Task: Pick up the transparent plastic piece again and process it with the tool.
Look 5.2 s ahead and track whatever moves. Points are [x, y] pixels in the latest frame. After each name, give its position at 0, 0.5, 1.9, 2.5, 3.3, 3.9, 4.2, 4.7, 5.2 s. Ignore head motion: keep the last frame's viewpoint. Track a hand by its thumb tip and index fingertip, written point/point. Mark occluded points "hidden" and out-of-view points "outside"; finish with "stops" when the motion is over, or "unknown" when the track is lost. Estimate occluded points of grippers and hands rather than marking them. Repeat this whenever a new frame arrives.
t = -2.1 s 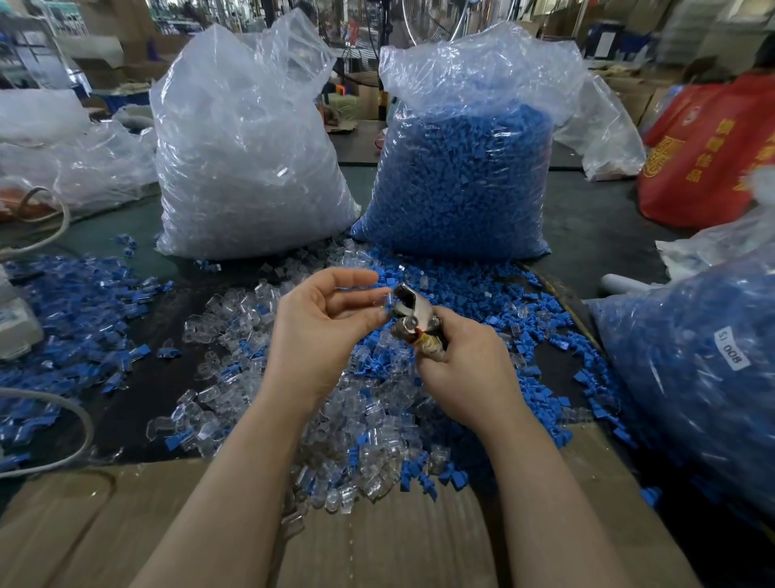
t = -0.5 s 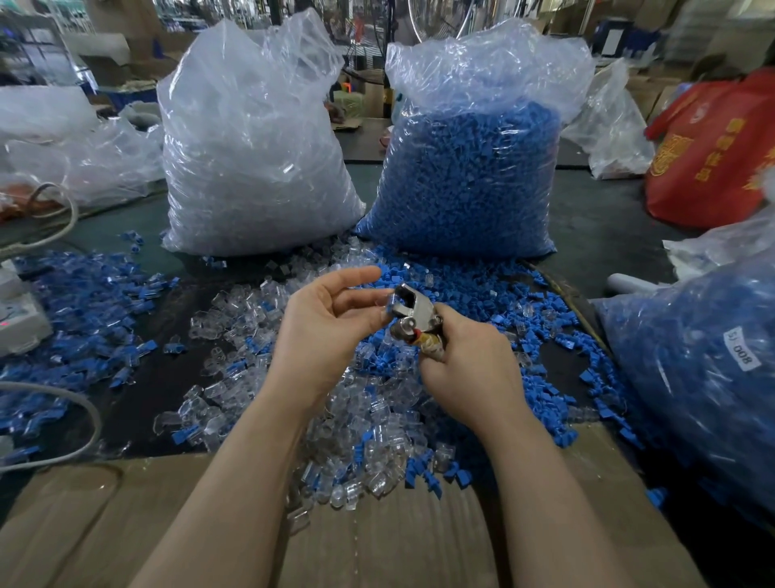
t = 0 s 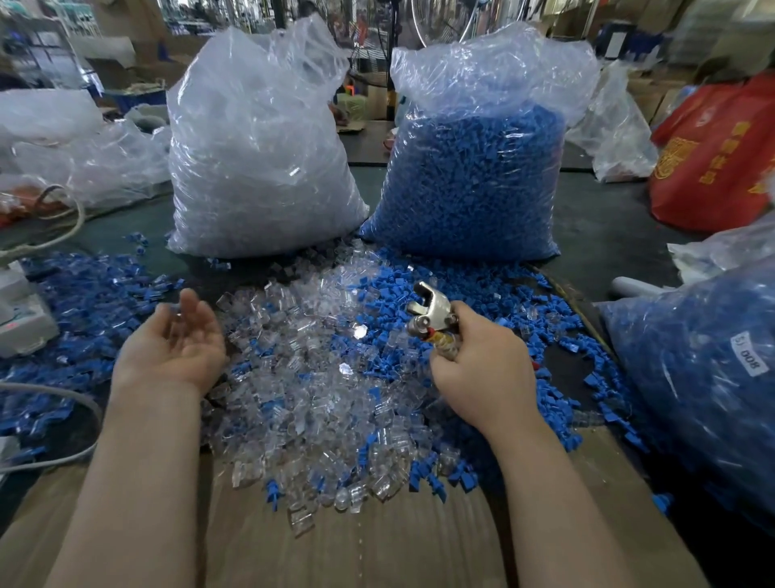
metal pliers with yellowed handles: [436, 324] [434, 327] [424, 294] [422, 292] [434, 285] [443, 279] stops
small clear and blue plastic pieces: hidden hidden hidden [404, 328] [404, 317] [404, 308] [411, 313] stops
right hand: [436, 352]/[437, 344] [435, 354]/[439, 346] [434, 332]/[436, 324] [410, 330]/[417, 332] [419, 319]/[431, 331] stops

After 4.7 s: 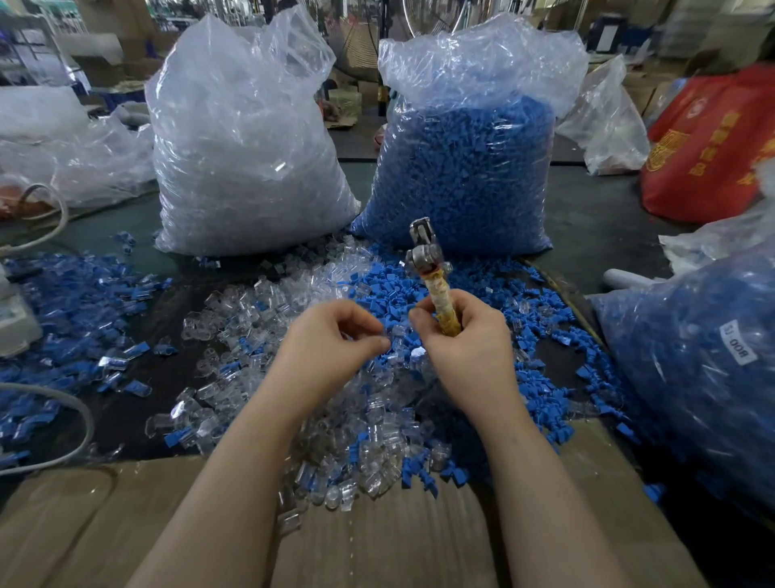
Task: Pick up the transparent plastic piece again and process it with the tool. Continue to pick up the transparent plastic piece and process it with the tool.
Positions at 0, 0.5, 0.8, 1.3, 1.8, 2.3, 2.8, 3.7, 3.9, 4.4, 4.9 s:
metal pliers with yellowed handles: [432, 274] [430, 275] [435, 273] [450, 266] [436, 270] [430, 273] [428, 277] [422, 277] [416, 290] [402, 312] [406, 310]
small clear and blue plastic pieces: [400, 310] [398, 313] [397, 314] [384, 305] [393, 315] [393, 304] [402, 307] [394, 305] [375, 289] [367, 280] [372, 282]
left hand: [389, 338]/[381, 331] [398, 362]/[392, 356] [395, 323]/[399, 306] [391, 316]/[389, 288] [405, 321]/[387, 294] [401, 321]/[393, 298] [399, 316]/[395, 302] [393, 313]/[387, 301] [381, 303]/[368, 283] [369, 294]/[358, 269] [370, 291]/[357, 267]
right hand: [412, 310]/[420, 323] [412, 311]/[421, 325] [413, 308]/[421, 320] [416, 300]/[422, 314] [404, 307]/[414, 318] [402, 311]/[411, 321] [408, 313]/[415, 323] [404, 312]/[410, 320] [407, 324]/[421, 328] [404, 346]/[420, 341] [408, 353]/[417, 343]

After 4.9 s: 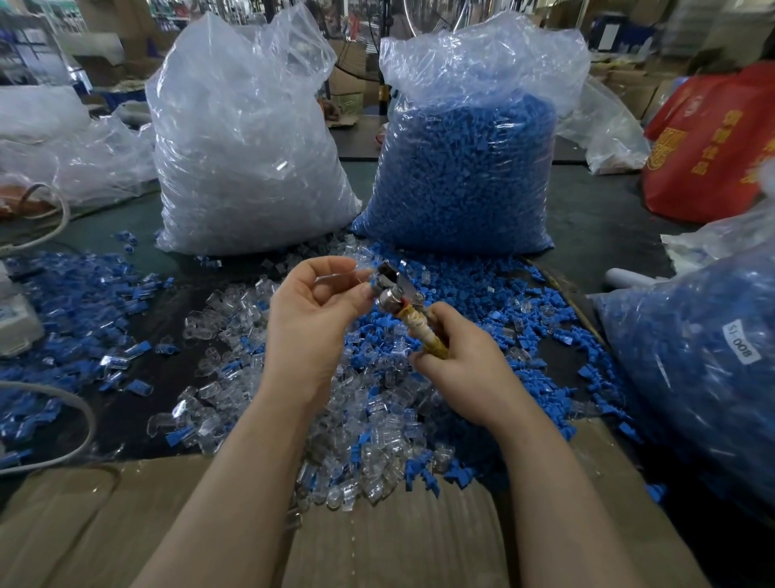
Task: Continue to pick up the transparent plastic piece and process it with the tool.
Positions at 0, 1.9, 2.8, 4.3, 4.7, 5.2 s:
metal pliers with yellowed handles: [407, 309] [431, 296] [440, 286] [433, 280] [440, 276] [445, 271]
left hand: [371, 290]/[358, 266] [167, 287]/[174, 273] [418, 366]/[421, 365] [387, 367]/[377, 371] [401, 332]/[399, 319] [397, 321]/[397, 299]
right hand: [409, 352]/[418, 342] [440, 324]/[444, 321] [434, 318]/[448, 335] [420, 311]/[426, 320] [420, 307]/[425, 317] [422, 302]/[422, 308]

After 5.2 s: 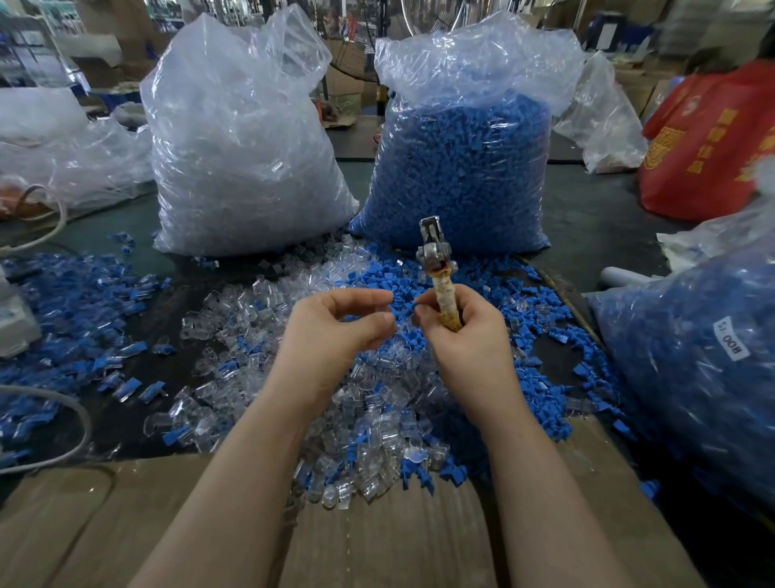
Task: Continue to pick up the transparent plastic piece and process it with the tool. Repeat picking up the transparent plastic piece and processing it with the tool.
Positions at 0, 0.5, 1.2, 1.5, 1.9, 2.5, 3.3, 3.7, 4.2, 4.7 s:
metal pliers with yellowed handles: [440, 272] [458, 265] [438, 272] [434, 274] [431, 276] [419, 283] [425, 283] [416, 288] [416, 283] [411, 309]
small clear and blue plastic pieces: [390, 308] [395, 315] [393, 308] [394, 306] [397, 304] [394, 305] [388, 303] [397, 311] [397, 311] [371, 278]
left hand: [392, 321]/[392, 299] [406, 327]/[389, 303] [407, 314]/[392, 290] [402, 319]/[395, 294] [398, 314]/[398, 293] [390, 316]/[394, 296] [385, 305]/[390, 294] [395, 314]/[400, 304] [396, 314]/[401, 301] [366, 296]/[355, 273]
right hand: [417, 303]/[416, 308] [420, 297]/[422, 302] [403, 300]/[408, 309] [404, 305]/[410, 314] [403, 305]/[409, 316] [396, 312]/[404, 320] [403, 309]/[411, 319] [398, 313]/[403, 322] [399, 307]/[416, 331] [408, 337]/[424, 340]

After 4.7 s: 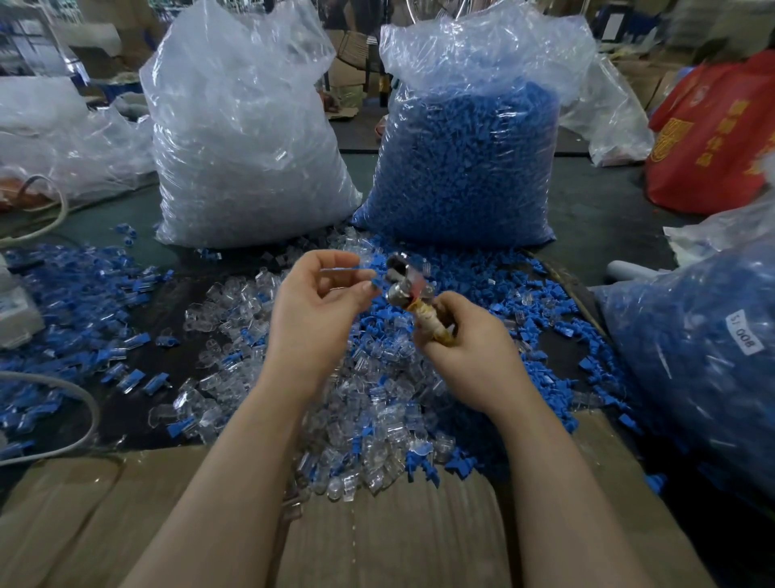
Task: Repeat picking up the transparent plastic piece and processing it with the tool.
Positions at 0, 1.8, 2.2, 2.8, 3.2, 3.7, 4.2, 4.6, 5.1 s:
metal pliers with yellowed handles: [415, 301] [422, 299] [426, 300] [418, 311] [422, 312] [425, 307] [451, 314] [440, 295] [416, 293]
right hand: [412, 329]/[428, 333] [429, 326]/[431, 300] [433, 321]/[439, 293] [429, 329]/[440, 324] [435, 337]/[445, 329] [443, 333]/[448, 329] [468, 339]/[481, 337] [431, 316]/[451, 330] [412, 320]/[418, 332]

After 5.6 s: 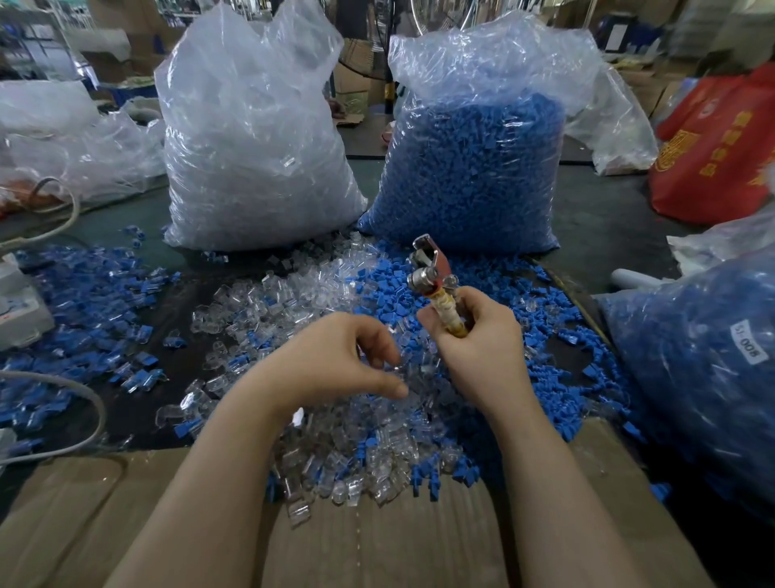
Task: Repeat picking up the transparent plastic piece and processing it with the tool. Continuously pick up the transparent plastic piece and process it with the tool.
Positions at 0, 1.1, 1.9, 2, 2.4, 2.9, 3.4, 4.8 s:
metal pliers with yellowed handles: [438, 287] [444, 282] [438, 283] [438, 282] [439, 281] [430, 287] [438, 284] [414, 311]
small clear and blue plastic pieces: [396, 370] [396, 319] [397, 304] [399, 303] [387, 300] [403, 313] [404, 305] [378, 282]
left hand: [409, 392]/[399, 363] [390, 313]/[385, 311] [403, 315]/[392, 306] [402, 311]/[393, 297] [393, 312]/[387, 293] [402, 325]/[398, 306] [406, 317]/[402, 296] [377, 294]/[366, 266]
right hand: [418, 307]/[437, 324] [425, 304]/[434, 318] [415, 304]/[424, 319] [415, 302]/[426, 319] [413, 302]/[425, 320] [408, 310]/[421, 323] [413, 308]/[419, 316] [407, 340]/[419, 336]

